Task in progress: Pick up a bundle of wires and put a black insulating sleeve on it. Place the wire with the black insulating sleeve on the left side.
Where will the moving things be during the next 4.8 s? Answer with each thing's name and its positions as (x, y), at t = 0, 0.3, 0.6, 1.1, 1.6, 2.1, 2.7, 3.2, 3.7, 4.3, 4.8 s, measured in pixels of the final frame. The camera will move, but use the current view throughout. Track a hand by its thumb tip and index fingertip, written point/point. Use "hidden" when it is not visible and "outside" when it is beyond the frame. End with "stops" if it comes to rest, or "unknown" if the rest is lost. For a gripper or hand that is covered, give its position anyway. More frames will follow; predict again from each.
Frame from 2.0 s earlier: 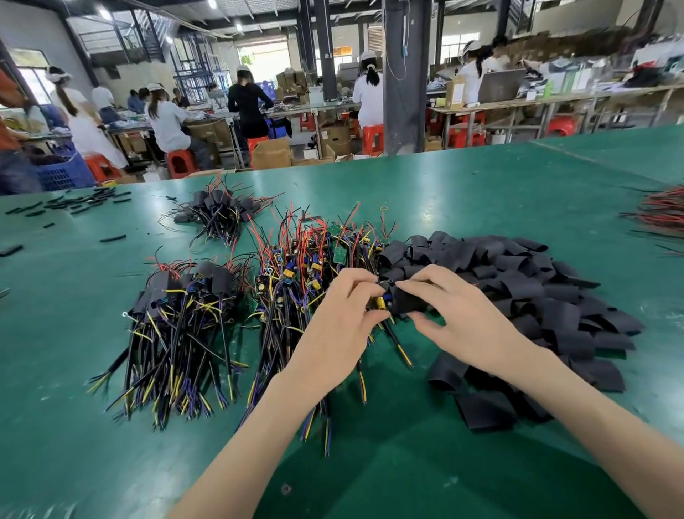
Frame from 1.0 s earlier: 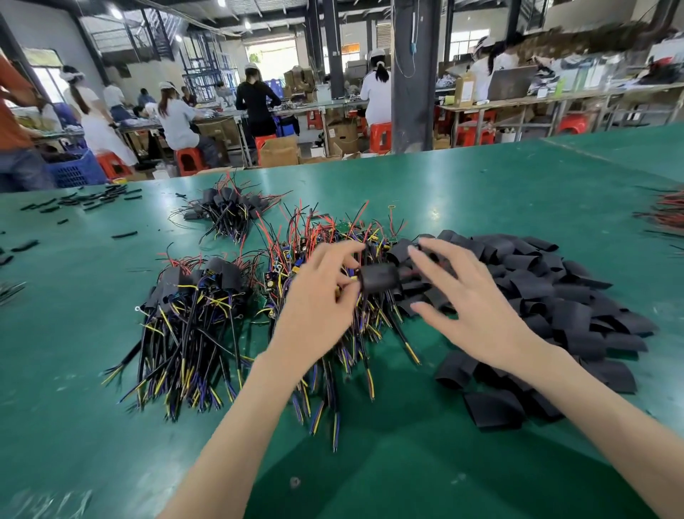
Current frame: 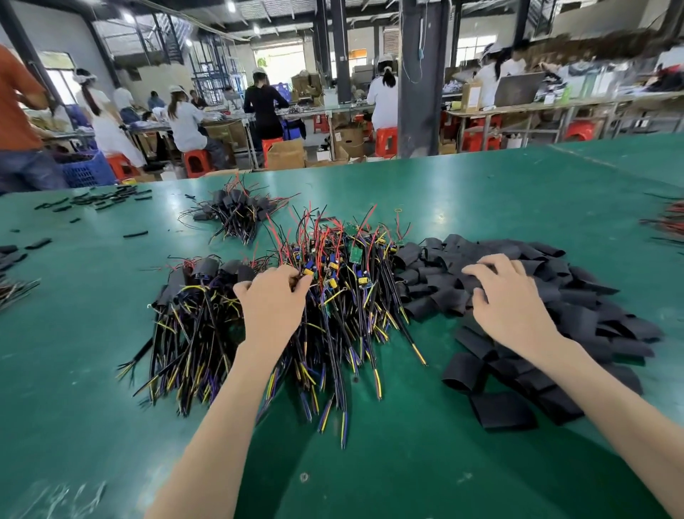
wire bundle with small circuit board: hidden hidden (307, 277) (319, 241) (325, 269) (336, 278) (338, 277) (338, 284) (389, 294) (393, 300) (387, 300)
black insulating sleeve: hidden hidden hidden (433, 296) (441, 285) (448, 285) (446, 284) (449, 277) (415, 296) (418, 303) (414, 305)
left hand: (307, 270)/(298, 272) (328, 273)/(301, 269) (300, 272)/(297, 265) (313, 244)/(319, 230) (324, 259)/(326, 260) (328, 273)/(336, 270) (330, 268)/(342, 275) (331, 271)/(339, 281) (380, 289)/(391, 280) (389, 291)/(390, 287) (386, 299)/(394, 287)
right hand: (481, 292)/(469, 271) (428, 313)/(408, 289) (431, 318)/(417, 295) (435, 305)/(423, 281) (446, 313)/(437, 290) (444, 299)/(440, 272) (441, 297)/(433, 275) (444, 290)/(433, 265) (417, 316)/(415, 279) (408, 317)/(409, 287) (405, 319)/(405, 288)

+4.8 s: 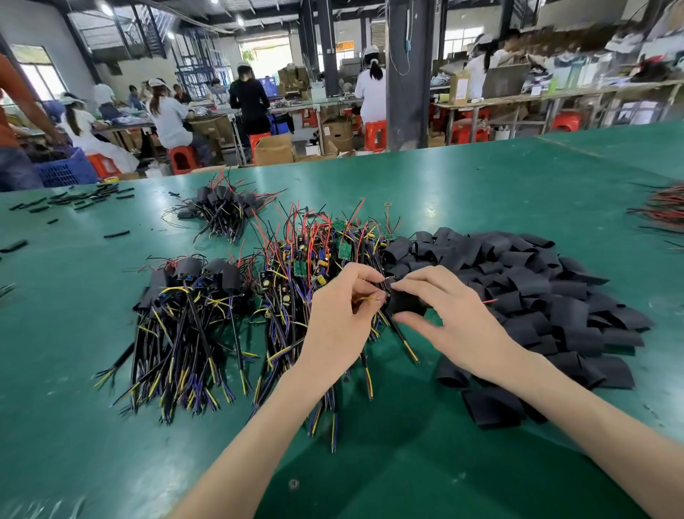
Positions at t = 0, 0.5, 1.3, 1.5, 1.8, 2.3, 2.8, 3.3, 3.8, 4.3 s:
wire bundle with small circuit board: (376, 296) (255, 227) hidden hidden hidden hidden hidden hidden hidden hidden
black insulating sleeve: (404, 301) (278, 223) hidden hidden hidden hidden hidden hidden hidden hidden
wire bundle with small circuit board: hidden hidden hidden hidden hidden (317, 273) (317, 215) (333, 250) (308, 227) (331, 285)
black insulating sleeve: hidden hidden hidden (440, 313) (440, 313) (440, 313) (440, 313) (436, 314) (433, 312) (420, 285)
left hand: (375, 296)/(383, 283) (258, 232)/(255, 218) (323, 281)/(304, 305) (302, 282)/(289, 306) (329, 285)/(311, 296) (325, 285)/(319, 285) (306, 218)/(309, 220) (328, 244)/(324, 243) (317, 225)/(311, 220) (342, 281)/(340, 279)
right hand: (396, 316)/(395, 284) (405, 291)/(416, 247) (467, 291)/(473, 269) (460, 294)/(463, 275) (451, 298)/(456, 280) (446, 302)/(454, 282) (448, 299)/(453, 278) (430, 318)/(419, 300) (428, 317)/(420, 297) (408, 296)/(400, 272)

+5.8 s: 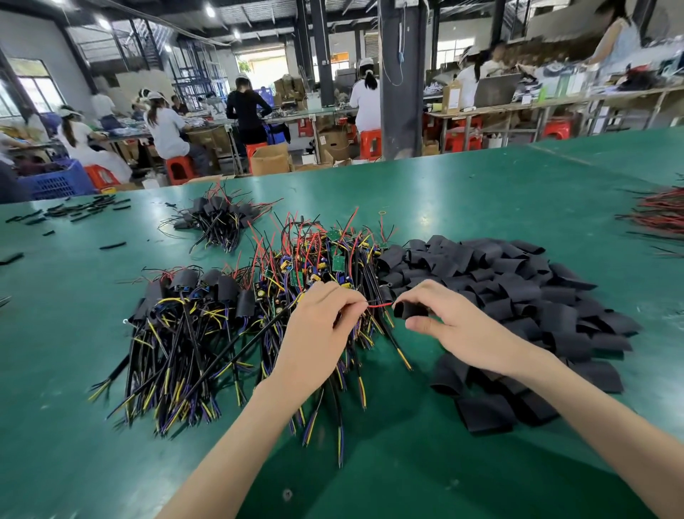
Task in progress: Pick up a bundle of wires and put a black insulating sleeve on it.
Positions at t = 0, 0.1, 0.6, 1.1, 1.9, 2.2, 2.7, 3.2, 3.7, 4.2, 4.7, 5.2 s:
wire bundle with small circuit board: (351, 307) (351, 305) (354, 310) (357, 314) (354, 297) (357, 305) (369, 308) (372, 321) (374, 324) (379, 326) (382, 335) (362, 338)
black insulating sleeve: (410, 309) (411, 305) (414, 306) (408, 309) (445, 282) (425, 297) (402, 304) (402, 319) (395, 323) (399, 326) (401, 333) (389, 342)
left hand: (361, 302)/(361, 306) (359, 299)/(360, 301) (367, 302)/(367, 303) (369, 306)/(368, 311) (327, 294)/(329, 304) (355, 303)/(354, 312) (361, 305)/(360, 320) (368, 318)/(371, 329) (371, 322)/(375, 331) (374, 324)/(376, 333) (378, 332)/(379, 342) (371, 338)/(370, 351)
right hand: (402, 321)/(392, 305) (401, 317)/(393, 297) (398, 320)/(390, 301) (398, 318)/(386, 296) (431, 280)/(427, 278) (419, 316)/(422, 289) (394, 323)/(390, 289) (394, 332)/(386, 304) (385, 337)/(376, 306) (390, 339)/(374, 304) (389, 347)/(375, 316) (379, 351)/(369, 324)

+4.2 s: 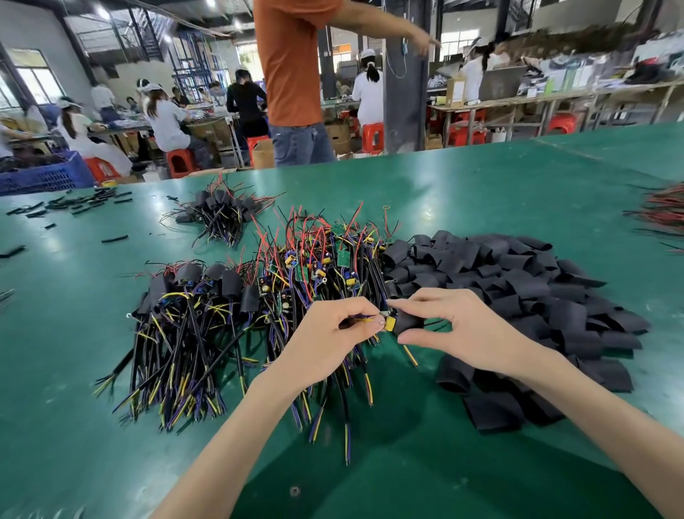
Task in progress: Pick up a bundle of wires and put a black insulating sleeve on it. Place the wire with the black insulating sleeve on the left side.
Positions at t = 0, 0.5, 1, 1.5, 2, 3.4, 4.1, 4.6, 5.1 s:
wire bundle with small circuit board: (387, 322) (390, 331) (369, 334) (364, 317) hidden hidden hidden hidden hidden
black insulating sleeve: (407, 322) (409, 330) (396, 338) (390, 320) hidden hidden hidden hidden hidden
black insulating sleeve: hidden hidden hidden hidden hidden (432, 298) (441, 281) (430, 290) (428, 279)
left hand: (381, 320)/(384, 330) (385, 328)/(386, 339) (378, 335)/(377, 347) (372, 318)/(372, 331) (202, 302)/(197, 289) (302, 303)/(327, 282) (314, 288)/(320, 307) (327, 292)/(331, 315) (329, 298)/(334, 321)
right hand: (397, 335)/(382, 300) (397, 343)/(382, 311) (387, 348)/(376, 320) (387, 339)/(378, 292) (454, 291)/(457, 263) (429, 279)/(421, 299) (423, 290)/(425, 278) (413, 306)/(406, 273) (418, 298)/(410, 267)

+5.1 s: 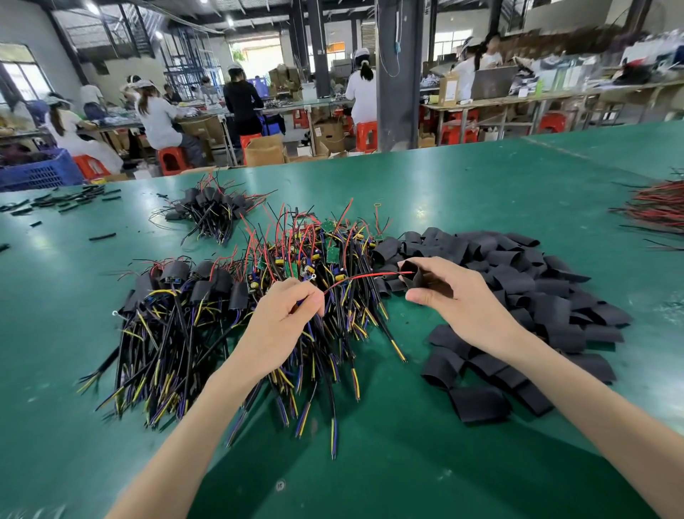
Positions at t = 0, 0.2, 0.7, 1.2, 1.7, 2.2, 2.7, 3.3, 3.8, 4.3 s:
wire bundle with small circuit board: (321, 293) (320, 293) (343, 316) (360, 318) (353, 318) (281, 271) hidden hidden hidden hidden
black insulating sleeve: (415, 275) (417, 279) (388, 309) (386, 315) (381, 319) (305, 259) hidden hidden hidden hidden
wire bundle with small circuit board: hidden hidden hidden hidden hidden hidden hidden (326, 248) (275, 130) (310, 276)
black insulating sleeve: hidden hidden hidden hidden hidden hidden hidden (420, 276) (423, 275) (413, 291)
left hand: (316, 294)/(321, 317) (316, 294)/(321, 314) (339, 324)/(355, 287) (367, 329)/(364, 295) (361, 326)/(357, 275) (284, 274)/(288, 249) (213, 287)/(200, 264) (340, 272)/(331, 275) (273, 135)/(278, 112) (307, 277)/(320, 269)
right hand: (405, 294)/(397, 263) (406, 293)/(400, 265) (386, 332)/(380, 293) (380, 336)/(373, 301) (378, 341)/(368, 306) (406, 293)/(408, 257) (414, 301)/(403, 278) (418, 278)/(415, 264) (409, 286)/(403, 245) (397, 308)/(396, 281)

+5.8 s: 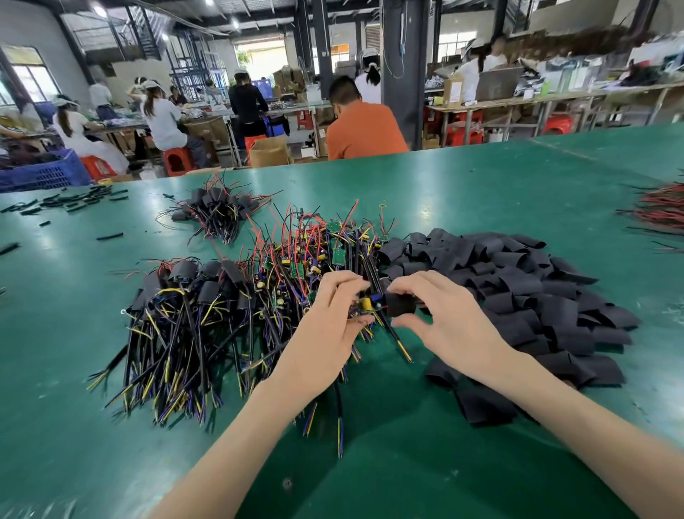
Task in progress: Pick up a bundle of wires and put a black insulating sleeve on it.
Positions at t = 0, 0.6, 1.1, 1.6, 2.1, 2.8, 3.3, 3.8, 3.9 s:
wire bundle with small circuit board: (367, 304) (371, 315) (368, 313) (372, 310) (364, 319) (356, 315) (357, 323) (222, 259) hidden
black insulating sleeve: (400, 304) (395, 315) (390, 315) (387, 312) (388, 319) (389, 307) (389, 316) (226, 244) (182, 271)
left hand: (358, 316)/(367, 285) (356, 318)/(374, 300) (368, 323)/(371, 295) (371, 323)/(371, 278) (371, 323)/(374, 314) (367, 315)/(368, 313) (369, 326)/(371, 319) (218, 269)/(218, 248) (210, 298)/(203, 277)
right hand: (394, 322)/(391, 293) (391, 331)/(405, 317) (385, 336)/(400, 327) (388, 327)/(400, 322) (382, 338)/(394, 332) (379, 327)/(388, 290) (399, 338)/(409, 328) (429, 307)/(441, 265) (438, 307)/(450, 271)

